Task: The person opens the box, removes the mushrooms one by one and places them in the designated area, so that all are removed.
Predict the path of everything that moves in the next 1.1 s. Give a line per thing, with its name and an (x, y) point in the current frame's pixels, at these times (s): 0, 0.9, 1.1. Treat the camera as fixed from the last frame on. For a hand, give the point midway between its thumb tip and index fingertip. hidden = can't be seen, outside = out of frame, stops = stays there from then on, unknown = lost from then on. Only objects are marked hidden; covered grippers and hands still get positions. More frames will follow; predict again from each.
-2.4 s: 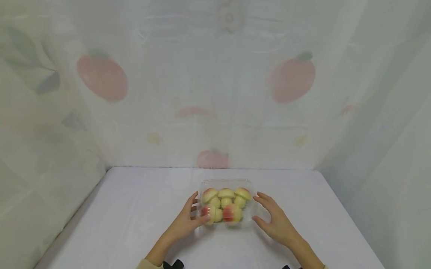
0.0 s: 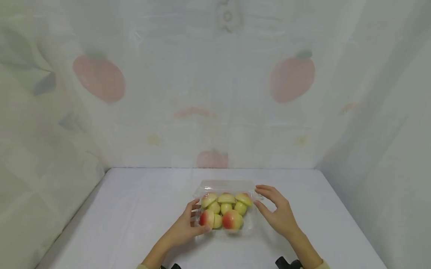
right hand: (251, 198) (253, 192) (253, 190)

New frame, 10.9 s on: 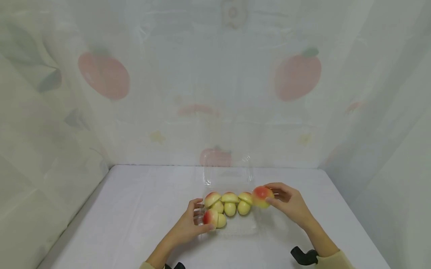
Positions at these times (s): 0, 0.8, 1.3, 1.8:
right hand: (262, 194) (269, 190) stops

